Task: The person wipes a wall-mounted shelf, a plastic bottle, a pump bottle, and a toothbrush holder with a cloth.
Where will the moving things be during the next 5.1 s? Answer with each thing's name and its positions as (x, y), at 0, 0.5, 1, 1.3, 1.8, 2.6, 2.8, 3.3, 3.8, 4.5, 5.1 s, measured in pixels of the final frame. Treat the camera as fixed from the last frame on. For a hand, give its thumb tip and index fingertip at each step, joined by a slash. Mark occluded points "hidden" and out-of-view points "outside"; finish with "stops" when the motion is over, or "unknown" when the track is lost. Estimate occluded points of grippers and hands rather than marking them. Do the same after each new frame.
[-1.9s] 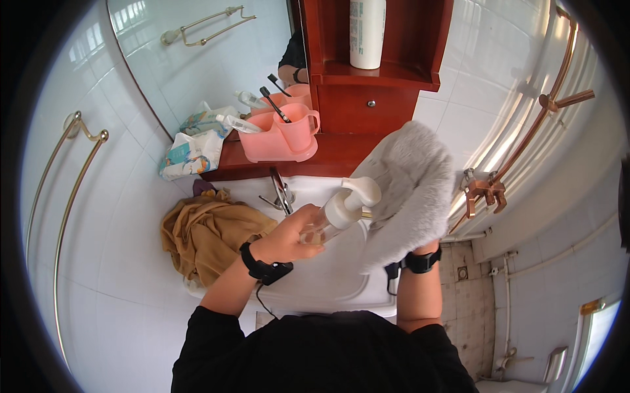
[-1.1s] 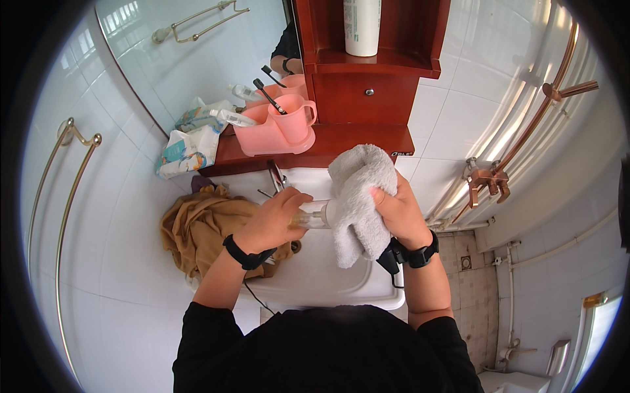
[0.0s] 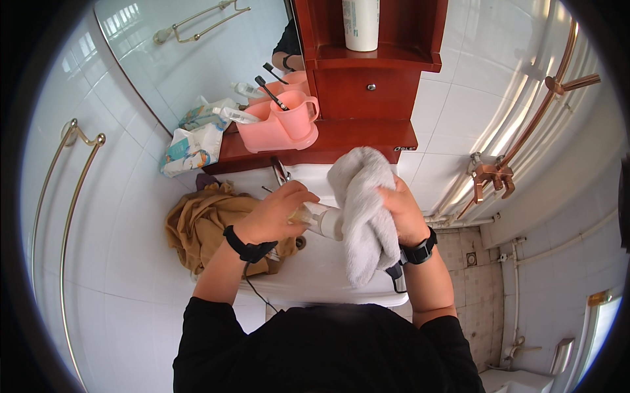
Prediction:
clear pump bottle with white top: (327, 221) (337, 195) (342, 198) (345, 194) (347, 221) (351, 210) (344, 189) (338, 198) (346, 173) (357, 172) (346, 178)
gray fluffy cloth: (366, 209) (370, 209) (352, 214) (348, 215) (367, 230) (370, 225) (349, 206) (377, 216) (359, 203) (362, 214) (365, 218)
left hand: (303, 224)/(314, 201) (319, 246)/(334, 222) (330, 237)/(332, 213) (330, 235)/(326, 208) (329, 269)/(344, 253) (333, 253)/(343, 229) (333, 226)/(324, 201) (309, 234)/(342, 229) (341, 211)/(350, 199) (346, 203)/(339, 169) (348, 215)/(336, 176)
right hand: (373, 189)/(358, 172) (366, 223)/(354, 173) (358, 204)/(348, 176) (366, 204)/(354, 170) (377, 218)/(349, 186) (377, 211)/(357, 176) (362, 196)/(355, 170) (395, 175)/(368, 162) (369, 180)/(357, 166) (356, 207)/(358, 188) (353, 207)/(352, 202)

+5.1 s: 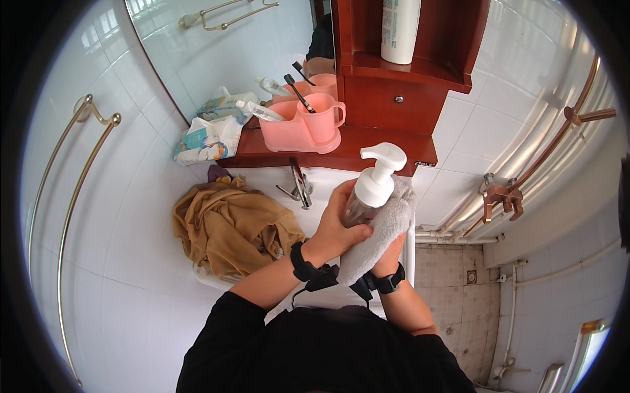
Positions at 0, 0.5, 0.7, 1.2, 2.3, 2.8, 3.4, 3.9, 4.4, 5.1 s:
clear pump bottle with white top: (371, 190) (354, 164) (357, 169) (436, 55) (445, 29) stops
gray fluffy cloth: (382, 230) (384, 213) (372, 219) (413, 231) (435, 245) (431, 245) (414, 147) (404, 149) stops
left hand: (369, 226)/(358, 185) (344, 188)/(359, 174) (366, 204)/(364, 184) (448, 81)/(434, 64) (458, 57)/(426, 42) (461, 70)/(431, 47) (308, 232)/(294, 204) (267, 120)/(257, 134) (280, 119)/(278, 124) (273, 118)/(285, 131)
right hand: (372, 218)/(371, 213) (378, 217)/(374, 201) (374, 222)/(368, 211) (423, 230)/(422, 213) (445, 243)/(444, 226) (440, 242)/(439, 227) (417, 131)/(444, 117) (390, 141)/(412, 128) (390, 141)/(411, 127) unknown

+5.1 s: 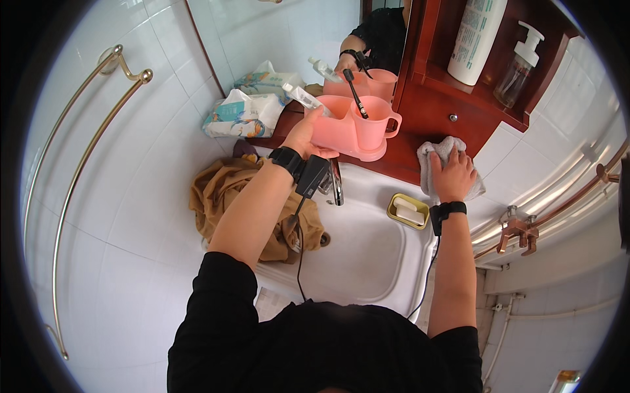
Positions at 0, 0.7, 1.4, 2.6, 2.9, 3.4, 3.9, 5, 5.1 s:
gray fluffy cloth: (444, 164) (443, 163) (351, 138) (381, 152) (424, 161) (459, 174) (376, 155) (343, 143) (356, 145)
pink toothbrush holder with toothbrush and toothpaste: (351, 127) (276, 186) (252, 193) (286, 192) (300, 198) (288, 202) (272, 197) (266, 180) (265, 178)
left hand: (321, 106)/(328, 121) (229, 192)/(258, 192) (223, 204)/(244, 198) (258, 194)/(278, 191) (271, 197)/(286, 191) (263, 199)/(280, 194) (248, 198)/(266, 193) unknown

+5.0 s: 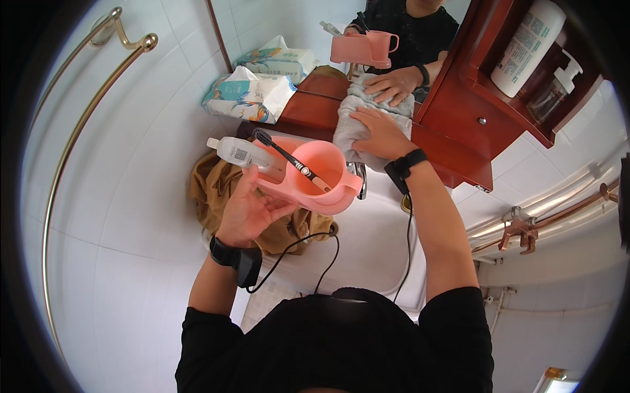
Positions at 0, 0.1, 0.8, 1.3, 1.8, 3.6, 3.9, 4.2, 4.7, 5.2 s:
gray fluffy cloth: (366, 133) (381, 137) (419, 153) (431, 174) (422, 211) (384, 224) (379, 224) (385, 220) (387, 230) (404, 235)
pink toothbrush holder with toothbrush and toothpaste: (304, 176) (302, 175) (318, 191) (323, 205) (364, 212) (344, 245) (345, 245) (352, 235) (350, 208) (361, 192)
right hand: (361, 147)/(357, 116) (375, 150)/(369, 120) (419, 162)/(412, 138) (435, 175)/(432, 150) (417, 226)/(425, 190) (381, 225)/(390, 186) (378, 221)/(391, 182) (392, 206)/(386, 181) (388, 234)/(396, 202) (401, 240)/(425, 212)

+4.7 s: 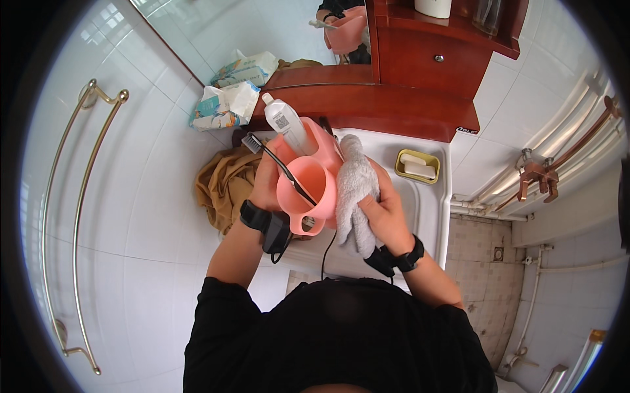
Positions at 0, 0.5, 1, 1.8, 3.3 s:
gray fluffy cloth: (356, 193) (379, 195) (408, 204) (418, 197) (359, 188)
pink toothbrush holder with toothbrush and toothpaste: (308, 177) (328, 162) (360, 155) (358, 186) (347, 135)
left hand: (289, 136)/(314, 131) (286, 140)/(311, 134) (272, 150)/(308, 158) (282, 174)/(322, 179) (305, 150)/(341, 147)
right hand: (357, 195)/(361, 163) (373, 200)/(398, 167) (415, 167)/(405, 154) (411, 153)/(395, 152) (356, 208)/(372, 175)

